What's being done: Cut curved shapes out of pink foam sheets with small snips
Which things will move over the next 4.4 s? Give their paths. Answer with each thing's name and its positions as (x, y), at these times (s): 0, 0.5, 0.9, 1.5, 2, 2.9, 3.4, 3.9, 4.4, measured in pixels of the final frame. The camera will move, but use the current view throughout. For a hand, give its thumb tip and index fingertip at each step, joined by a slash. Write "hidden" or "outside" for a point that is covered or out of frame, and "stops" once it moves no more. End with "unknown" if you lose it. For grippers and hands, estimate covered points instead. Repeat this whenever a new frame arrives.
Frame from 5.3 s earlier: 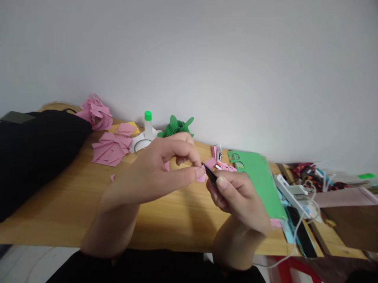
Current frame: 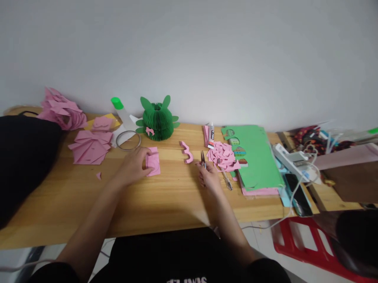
small black snips: (199, 160) (194, 177) (201, 185) (230, 144) (198, 146) (206, 135) stops
pink foam strip with drawn curves: (153, 162) (166, 182) (172, 185) (121, 115) (146, 119) (156, 123) (157, 123) (158, 123) (155, 120)
left hand: (152, 167)/(152, 157) (166, 175)/(162, 173) (175, 180)/(169, 175) (154, 117)/(166, 131) (175, 120)/(179, 135) (180, 123)/(178, 136) (179, 127)/(181, 134) (177, 127)/(181, 141) (178, 125)/(177, 158)

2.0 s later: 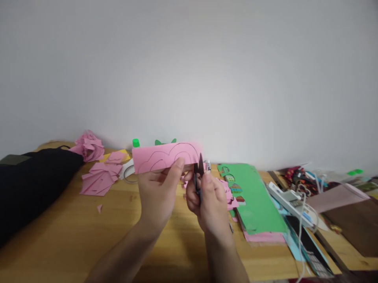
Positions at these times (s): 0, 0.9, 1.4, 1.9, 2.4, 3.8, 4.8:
small black snips: (198, 175) (204, 168) stops
left hand: (184, 157)/(185, 168) (186, 159)/(184, 168) (186, 162)/(186, 167) (184, 162)/(186, 172) (185, 161)/(183, 184) (188, 162)/(182, 180) (185, 163)/(183, 187)
right hand: (206, 169)/(187, 183) (206, 168)/(195, 184) (205, 166)/(194, 184) (204, 167)/(195, 183) (204, 167)/(197, 185) (208, 166)/(198, 188) (208, 167)/(200, 189)

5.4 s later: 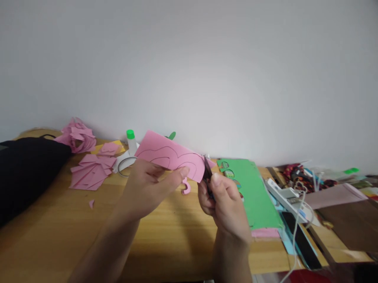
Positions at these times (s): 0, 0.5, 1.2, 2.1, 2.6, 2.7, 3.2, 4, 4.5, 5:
pink foam strip with drawn curves: (172, 156) (173, 153) (174, 151) (182, 154) (183, 154) (183, 154) (184, 154) (188, 151) (190, 153) (190, 154)
left hand: (186, 170)/(185, 186) (187, 168)/(189, 182) (185, 167)/(186, 181) (185, 169)/(181, 186) (186, 170)/(179, 188) (185, 170)/(179, 188) (185, 169)/(183, 185) (179, 160)/(176, 177) (178, 162)/(174, 180) (177, 161)/(173, 180)

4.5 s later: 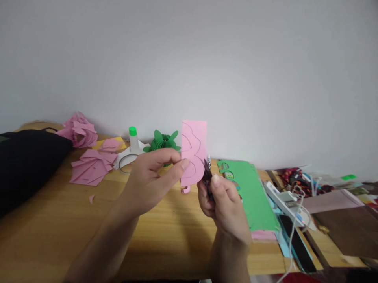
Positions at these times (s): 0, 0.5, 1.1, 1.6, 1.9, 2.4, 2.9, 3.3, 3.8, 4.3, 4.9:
small black snips: (208, 176) (207, 177) (205, 178) (205, 178) (205, 178) (204, 179) (202, 181) (202, 182) (200, 183) (198, 187) (199, 188)
pink foam strip with drawn curves: (193, 153) (194, 153) (193, 155) (193, 157) (193, 157) (192, 158) (191, 162) (191, 163) (190, 165) (187, 171) (187, 172)
left hand: (182, 161)/(177, 178) (180, 160)/(176, 178) (179, 162)/(177, 179) (183, 163)/(181, 182) (182, 164)/(178, 181) (181, 163)/(176, 181) (181, 168)/(174, 185) (179, 165)/(170, 186) (180, 168)/(171, 187) (181, 171)/(165, 191) (180, 174)/(163, 191)
right hand: (212, 174)/(204, 199) (210, 174)/(204, 199) (209, 176)/(205, 201) (209, 176)/(204, 201) (208, 177)/(204, 202) (207, 177)/(205, 204) (206, 178)/(205, 206) (204, 180)/(204, 208) (204, 182)/(204, 210) (202, 186)/(209, 216) (202, 185)/(209, 215)

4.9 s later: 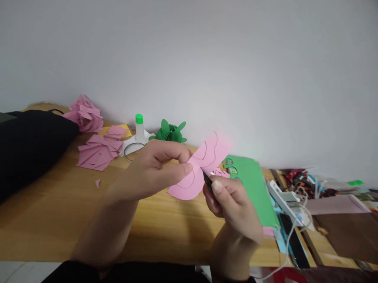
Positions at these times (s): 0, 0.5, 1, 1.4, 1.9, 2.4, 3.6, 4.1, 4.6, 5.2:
small black snips: (209, 182) (223, 178) (227, 181) (228, 175) (228, 172) (219, 180) (218, 179) (216, 181) (219, 174) (218, 165)
pink foam strip with drawn curves: (200, 165) (199, 136) (219, 160) (220, 162) (214, 173) (214, 163) (214, 163) (214, 162) (215, 166) (212, 165)
left hand: (192, 166)/(173, 182) (194, 139)/(190, 152) (217, 169)/(210, 188) (209, 159)/(202, 182) (207, 168)/(201, 193) (206, 161)/(203, 184) (209, 160)/(208, 182) (206, 159)/(206, 183) (209, 161)/(208, 182) (205, 157)/(208, 174)
right hand: (213, 179)/(218, 209) (231, 172)/(210, 193) (224, 169)/(216, 193) (225, 167)/(218, 192) (229, 168)/(217, 198) (223, 172)/(204, 191) (214, 171)/(210, 195) (212, 172)/(209, 193) (212, 175)/(215, 197) (215, 171)/(217, 199)

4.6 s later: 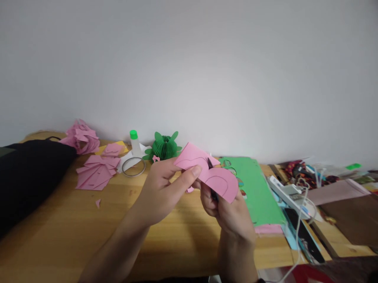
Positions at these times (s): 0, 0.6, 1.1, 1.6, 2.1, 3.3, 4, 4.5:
small black snips: (212, 178) (210, 169) (210, 166) (208, 166) (208, 166) (207, 172) stops
pink foam strip with drawn curves: (204, 171) (202, 170) (201, 171) (200, 169) (200, 170) (195, 176) stops
left hand: (198, 167)/(200, 187) (195, 164)/(199, 179) (196, 165)/(195, 182) (195, 163)/(198, 177) (193, 162)/(194, 177) (194, 162)/(190, 179) (193, 161)/(186, 180) (193, 163)/(186, 181)
right hand: (205, 179)/(211, 201) (207, 175)/(213, 202) (210, 169)/(208, 192) (208, 166)/(209, 191) (209, 167)/(208, 191) (211, 169)/(207, 194) stops

